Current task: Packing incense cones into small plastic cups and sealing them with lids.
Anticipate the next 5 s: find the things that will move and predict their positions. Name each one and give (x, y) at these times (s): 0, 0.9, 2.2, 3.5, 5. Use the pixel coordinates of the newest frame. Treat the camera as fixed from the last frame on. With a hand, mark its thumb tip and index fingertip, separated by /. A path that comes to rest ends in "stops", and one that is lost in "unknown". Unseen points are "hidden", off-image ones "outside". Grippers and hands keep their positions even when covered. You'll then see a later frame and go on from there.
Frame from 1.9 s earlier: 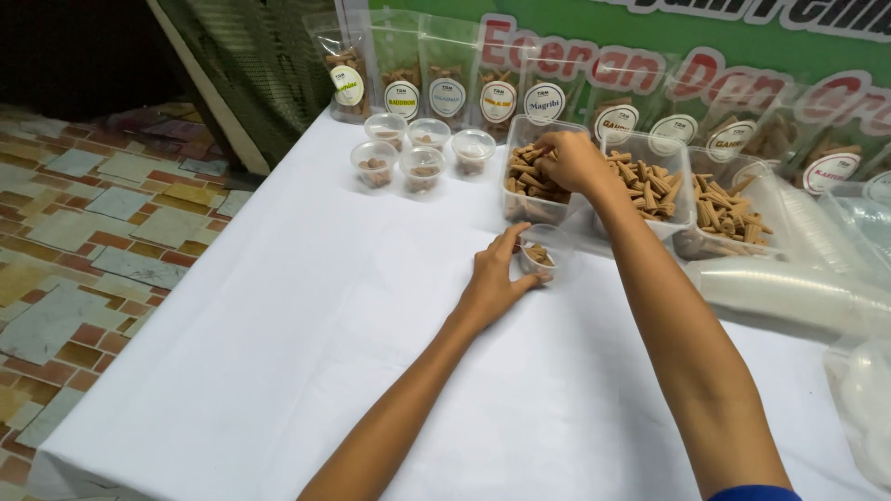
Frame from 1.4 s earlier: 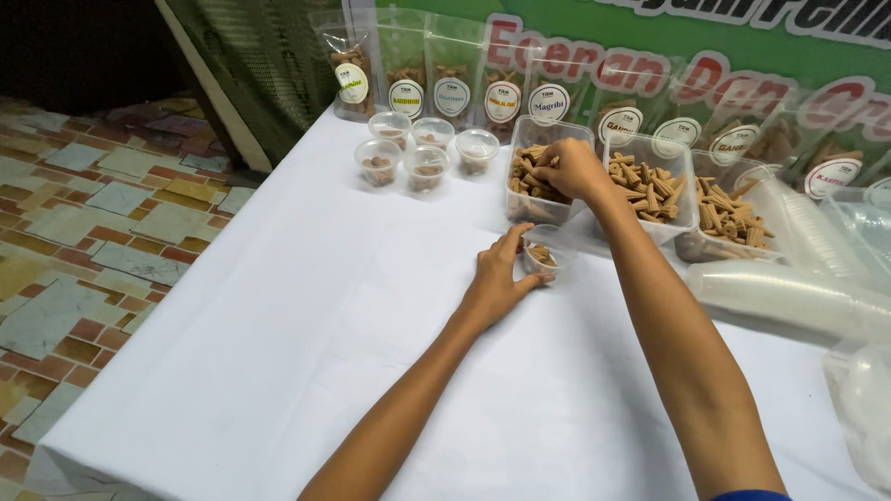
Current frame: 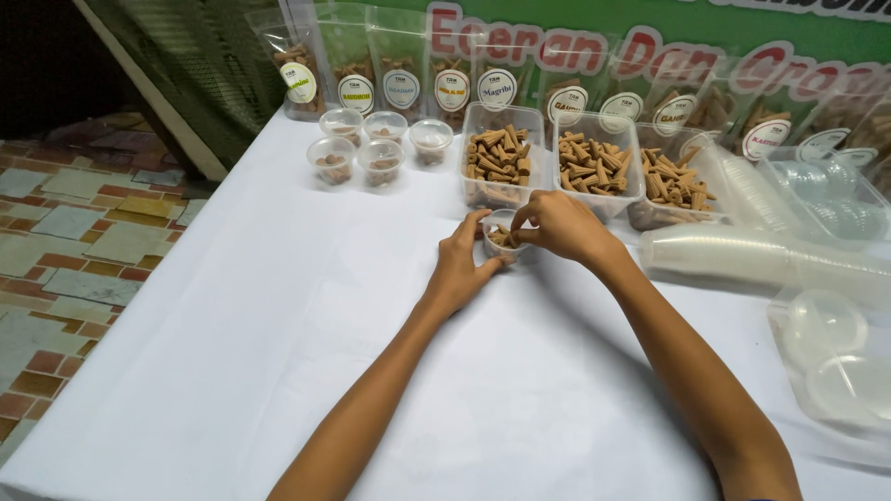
small clear plastic cup: (503, 235) (698, 342) (748, 351) (742, 347) (588, 301)
round clear plastic lid: (852, 388) (852, 388) (865, 387) outside (600, 244)
left hand: (504, 261)/(491, 211) (685, 372)/(690, 306) (738, 378)/(734, 311) (736, 379)/(727, 312) (602, 338)/(564, 260)
right hand: (516, 238)/(516, 236) (727, 338)/(718, 329) (871, 383)/(881, 349) outside (628, 250)/(612, 236)

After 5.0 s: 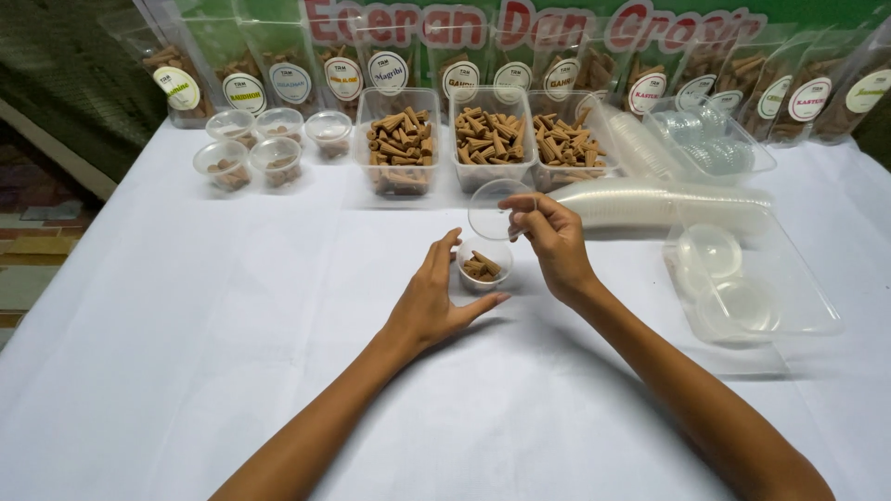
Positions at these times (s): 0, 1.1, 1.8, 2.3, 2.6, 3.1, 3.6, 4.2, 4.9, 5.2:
round clear plastic lid: (500, 210) (483, 241) (475, 223) (475, 224) (476, 232) (482, 248) (473, 231) (477, 235) (463, 232) (466, 233)
left hand: (501, 298)/(459, 230) (485, 240)/(481, 220) (491, 231)/(487, 227) (480, 225)/(481, 230) (482, 232)/(482, 239) (486, 246)/(487, 253) (476, 224)/(480, 237) (488, 231)/(483, 242) stops
right hand: (516, 211)/(500, 200) (506, 215)/(494, 215) (504, 208)/(493, 205) (506, 214)/(495, 238) (504, 212)/(495, 241) (505, 213)/(505, 250) (501, 214)/(495, 248) (508, 218)/(496, 251) (495, 229)/(491, 267) (497, 228)/(492, 265)

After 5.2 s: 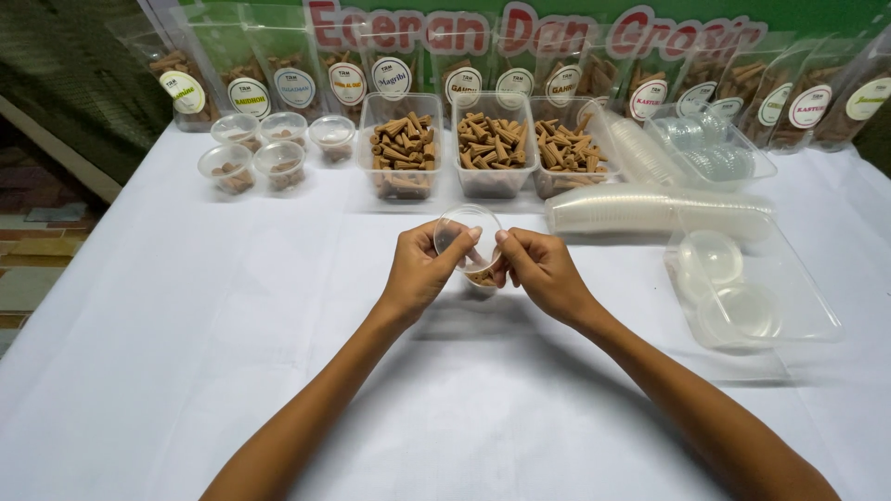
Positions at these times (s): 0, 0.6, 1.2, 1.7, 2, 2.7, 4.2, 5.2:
small clear plastic cup: (483, 277) (483, 277) (483, 277) (483, 277) (483, 277) (483, 277) (479, 268) (479, 255)
round clear plastic lid: (468, 238) (489, 255) (484, 246) (484, 248) (481, 243) (538, 224) (485, 248) (479, 250)
left hand: (486, 231)/(480, 244) (500, 252)/(498, 261) (506, 246)/(504, 253) (495, 247)/(491, 253) (492, 242)/(490, 248) (515, 283)/(496, 261) (498, 294)/(463, 225) (493, 277)/(466, 228)
right hand: (499, 232)/(494, 270) (509, 219)/(513, 265) (507, 223)/(499, 268) (514, 224)/(499, 254) (512, 221)/(498, 253) (557, 196)/(547, 206) (504, 260)/(479, 238) (488, 258)/(492, 227)

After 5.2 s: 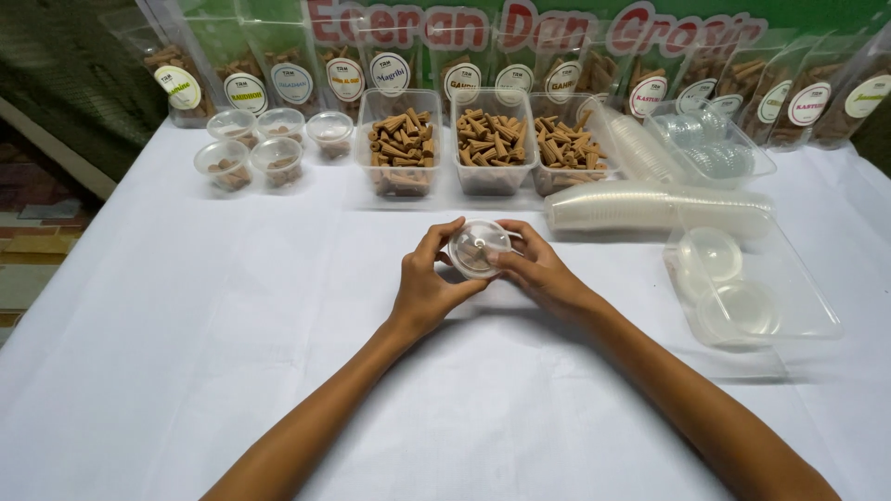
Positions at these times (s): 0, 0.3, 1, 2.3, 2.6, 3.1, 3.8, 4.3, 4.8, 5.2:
small clear plastic cup: (479, 253) (486, 239) (495, 236) (493, 243) (489, 242) (489, 241) (494, 236) (483, 249) stops
round clear plastic lid: (479, 248) (487, 235) (496, 236) (493, 244) (489, 243) (489, 241) (495, 236) (483, 249) stops
left hand: (493, 275)/(465, 226) (503, 281)/(464, 198) (494, 251)/(479, 207) (490, 251)/(478, 217) (490, 259)/(469, 203) (490, 253)/(476, 205) (494, 255)/(472, 206) (470, 231)/(468, 223) (493, 258)/(465, 209) (498, 255)/(474, 232)
right hand: (488, 256)/(491, 225) (495, 247)/(489, 234) (501, 240)/(493, 227) (510, 228)/(487, 220) (508, 237)/(491, 225) (503, 241)/(487, 228) (510, 231)/(488, 223) (498, 250)/(482, 234) (508, 229)/(484, 228) (516, 227)/(491, 229)

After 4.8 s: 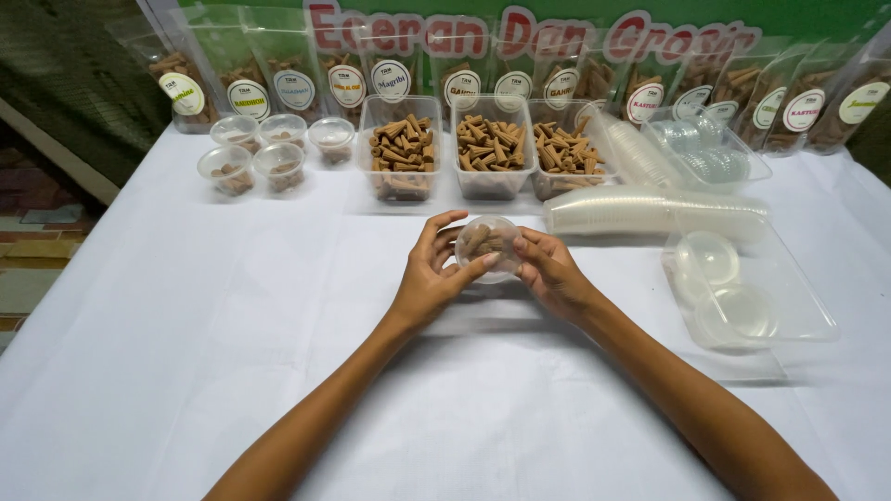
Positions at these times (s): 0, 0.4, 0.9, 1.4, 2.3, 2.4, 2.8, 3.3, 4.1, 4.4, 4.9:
round clear plastic lid: (489, 249) (490, 252) (491, 251) (497, 229) (487, 237) (487, 234) (496, 244) (486, 248) (493, 250) (498, 246) (494, 242)
left hand: (493, 261)/(465, 214) (498, 259)/(475, 235) (501, 268)/(483, 222) (497, 257)/(470, 220) (489, 250)/(474, 213) (502, 264)/(474, 212) (492, 259)/(470, 202) (488, 247)/(478, 221) (487, 255)/(473, 227) stops
right hand: (508, 232)/(484, 232) (516, 231)/(491, 233) (513, 231)/(489, 236) (524, 220)/(489, 220) (508, 237)/(494, 226) (505, 233)/(488, 220) (503, 242)/(490, 225) (497, 256)/(488, 240) (498, 246)/(477, 237) stops

